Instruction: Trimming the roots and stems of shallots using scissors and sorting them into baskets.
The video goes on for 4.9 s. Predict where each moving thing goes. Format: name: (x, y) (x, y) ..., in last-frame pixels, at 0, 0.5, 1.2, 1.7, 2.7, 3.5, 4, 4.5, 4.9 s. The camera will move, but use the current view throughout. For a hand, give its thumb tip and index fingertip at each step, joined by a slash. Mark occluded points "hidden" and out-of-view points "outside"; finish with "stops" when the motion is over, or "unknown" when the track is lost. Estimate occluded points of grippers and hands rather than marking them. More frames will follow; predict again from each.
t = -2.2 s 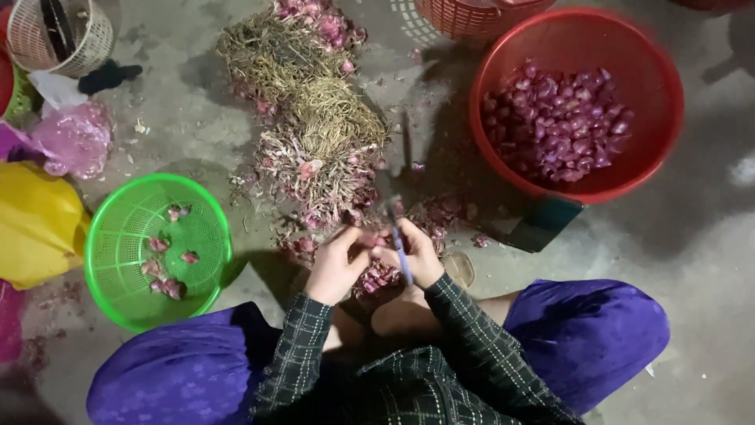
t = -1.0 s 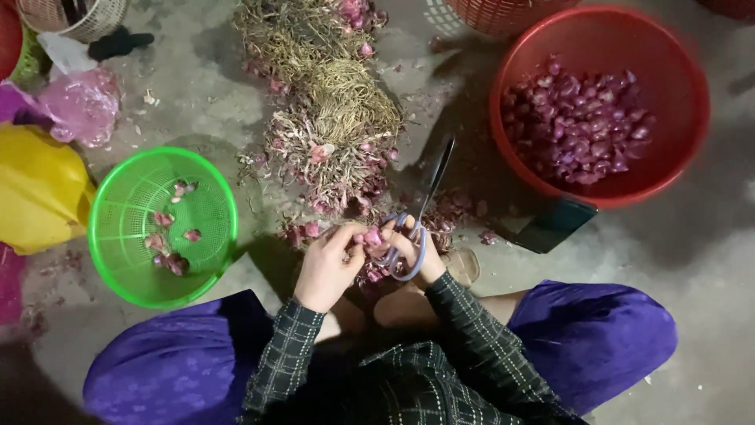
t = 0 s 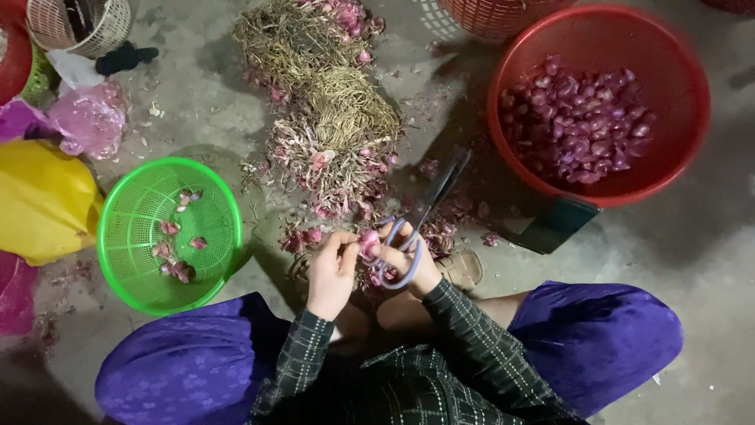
scissors with lavender handles: (420, 223) (418, 222) (410, 231) (424, 246) (443, 243) (451, 232) (394, 248) (400, 238) (394, 231)
small pink shallot: (368, 241) (373, 242) (370, 243) (356, 242) (392, 229) hidden hidden hidden hidden
left hand: (358, 245)/(357, 242) (350, 240)/(352, 240) (359, 240)/(300, 214) (349, 241)/(347, 217) (393, 216)/(392, 209) (386, 196)/(382, 186) (354, 220)/(347, 213) (355, 209)/(346, 196) (357, 207)/(352, 200)
right hand: (367, 253)/(379, 238) (377, 251)/(379, 239) (368, 255)/(379, 239) (429, 269)/(442, 241) (447, 257)/(464, 249) (450, 252)/(463, 247) (395, 264)/(394, 266) (400, 260)/(412, 249) (395, 255)/(415, 239)

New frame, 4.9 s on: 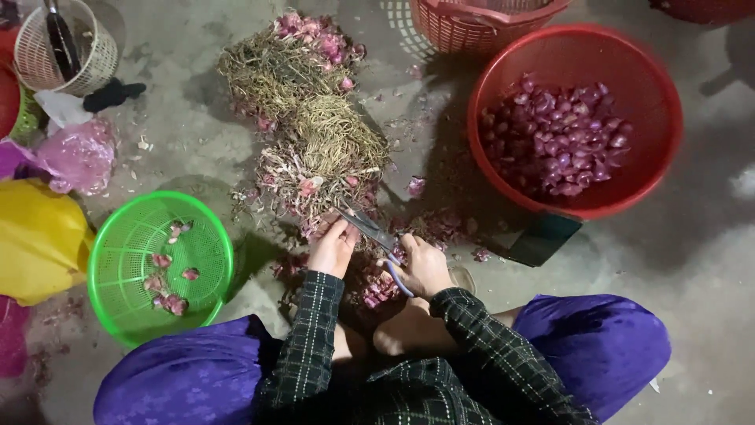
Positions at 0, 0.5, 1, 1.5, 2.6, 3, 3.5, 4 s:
scissors with lavender handles: (385, 242) (402, 220) (431, 213) (551, 179) (378, 244) (359, 249) (379, 242) (434, 225)
small pale shallot: (349, 231) (360, 229) (406, 237) hidden hidden hidden hidden hidden
reddish-pink shallot: hidden hidden hidden hidden (312, 219) (313, 230) (318, 227) (399, 249)
left hand: (347, 220)/(342, 214) (352, 215)/(362, 220) (397, 226)/(398, 227) (355, 191)/(355, 181) (322, 216)/(314, 220) (313, 215)/(310, 221) (324, 218)/(317, 217) (393, 257)/(393, 249)
right hand: (387, 265)/(405, 249) (387, 256)/(396, 243) (415, 235)/(417, 229) (510, 191)/(521, 194) (381, 261)/(384, 270) (360, 267)/(362, 278) (370, 251)/(376, 250) (394, 263)/(409, 240)

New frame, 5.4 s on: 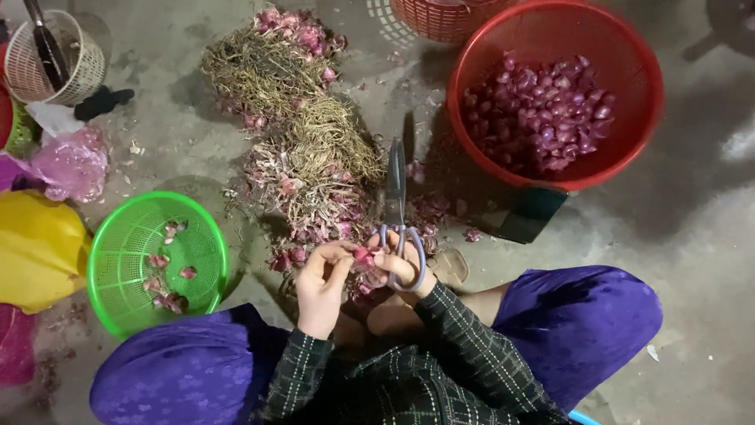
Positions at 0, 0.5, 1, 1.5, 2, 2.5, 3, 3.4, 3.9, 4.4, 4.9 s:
scissors with lavender handles: (398, 217) (406, 222) (404, 224) (371, 258) (375, 260) (396, 246) (565, 166) (615, 180) (593, 176) (468, 208) (394, 240)
bundle of shallots with straw-colored stems: (315, 164) (315, 164) (315, 164) (315, 164) (315, 164) (315, 164) (320, 167) (330, 174) (279, 178) (342, 162) (342, 162)
reddish-pink shallot: (363, 255) (360, 253) (355, 249) (313, 223) (327, 232) (351, 244) (514, 170) hidden hidden hidden hidden
left hand: (353, 257)/(351, 260) (357, 273)/(357, 242) (348, 250)/(340, 246) (320, 229)/(302, 213) (327, 236)/(322, 225) (346, 240)/(354, 224) (340, 188)/(315, 168) (307, 189)/(292, 174) (289, 150)/(291, 156) (398, 213)/(406, 206) (361, 199)/(352, 183)
right hand: (376, 259)/(369, 245) (368, 262)/(370, 250) (366, 263)/(377, 250) (375, 287)/(386, 256) (376, 286)/(392, 272) (383, 269)/(393, 256) (533, 179)/(527, 181) (585, 191)/(585, 198) (563, 188)/(569, 197) (448, 235)/(462, 227) (391, 255)/(399, 265)

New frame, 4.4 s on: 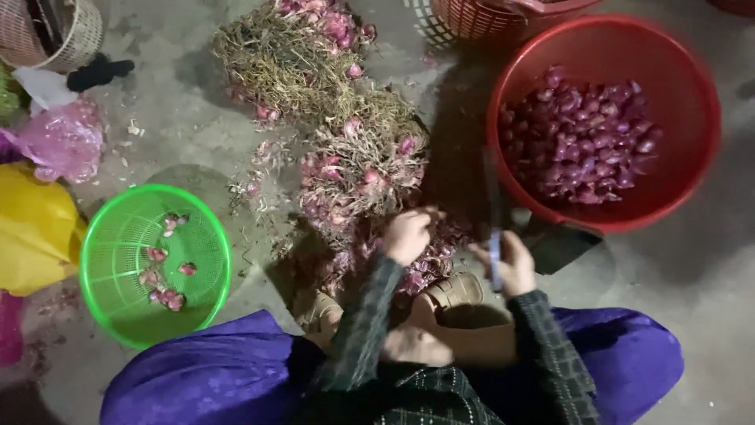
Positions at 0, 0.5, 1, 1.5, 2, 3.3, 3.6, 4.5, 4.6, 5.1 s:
scissors with lavender handles: (494, 224) (412, 251) (384, 249) (384, 245) (374, 260) (391, 225) (405, 222) (432, 240) (435, 240) (432, 253)
cluster of pink shallots: hidden (373, 189) (332, 214) (313, 212) (308, 221) (352, 246) (375, 244) (373, 263) (376, 270) (377, 311)
left hand: (417, 222)/(427, 214) (376, 198)/(367, 180) (345, 224)/(331, 203) (329, 220)/(311, 208) (322, 223)/(307, 216) (347, 261)/(346, 243) (364, 271)/(364, 239) (388, 284)/(370, 247) (391, 290)/(375, 252) (353, 303)/(365, 304)
right hand: (470, 251)/(485, 242) (408, 268)/(414, 277) (386, 261)/(389, 281) (385, 263)/(392, 270) (373, 281)/(375, 285) (365, 262)/(376, 242) (401, 258)/(401, 232) (393, 274)/(404, 253) (394, 280)/(404, 258) (400, 308)/(390, 275)

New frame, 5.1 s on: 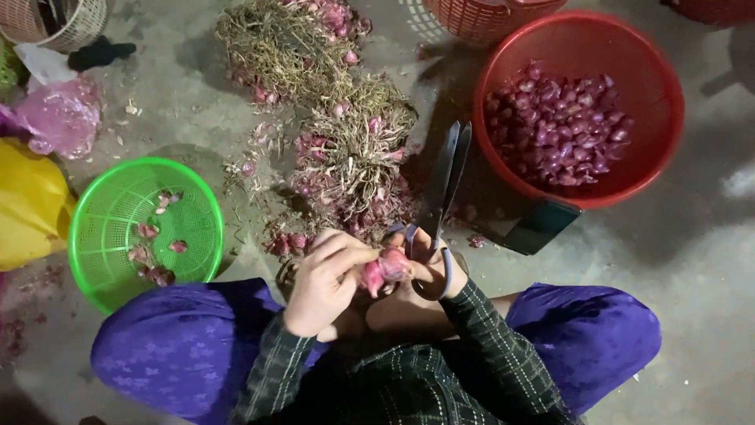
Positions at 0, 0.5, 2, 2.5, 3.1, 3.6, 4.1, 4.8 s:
scissors with lavender handles: (436, 220) (426, 228) (398, 221) (406, 267) (391, 267) (399, 263) (396, 266) (416, 253)
cluster of pink shallots: (386, 269) (382, 264) (372, 258) (328, 226) (337, 226) (331, 234) (326, 240) (353, 249)
left hand: (365, 258)/(377, 257) (364, 274)/(363, 269) (390, 285)/(374, 240) (335, 234)/(318, 201) (351, 248)/(324, 201) (306, 225)/(331, 224) (313, 212)/(324, 233) (349, 231)/(360, 236)
right hand: (406, 268)/(396, 242) (395, 263)/(393, 242) (382, 253)/(384, 237) (398, 294)/(414, 269) (393, 299)/(400, 275) (401, 292)/(415, 260) (400, 295)/(416, 270) (404, 274)/(411, 261)

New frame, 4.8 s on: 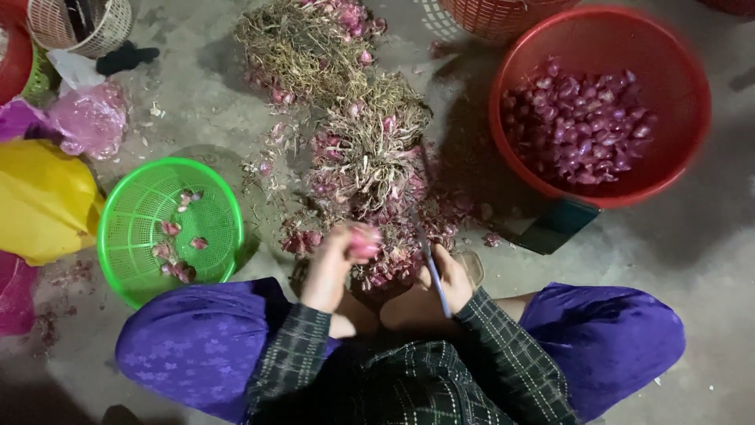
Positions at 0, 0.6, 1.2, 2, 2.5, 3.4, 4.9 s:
scissors with lavender handles: (426, 248) (485, 215) (538, 170) (397, 239) (393, 231) (422, 232) (426, 218)
cluster of pink shallots: (362, 244) (452, 218) (516, 170) hidden hidden hidden hidden
small purple shallot: hidden hidden hidden (350, 222) (351, 220) (386, 234) (384, 247)
left hand: (358, 226)/(369, 232) (361, 234)/(361, 226) (357, 218)/(346, 212) (348, 209)/(343, 209) (359, 215)/(352, 209) (374, 224)/(370, 212) (393, 258)/(391, 233)
right hand: (414, 269)/(421, 256) (457, 221)/(458, 209) (538, 171)/(530, 166) (392, 259)/(401, 259) (392, 253)/(401, 249) (381, 249)/(396, 234) (392, 242)/(405, 230)

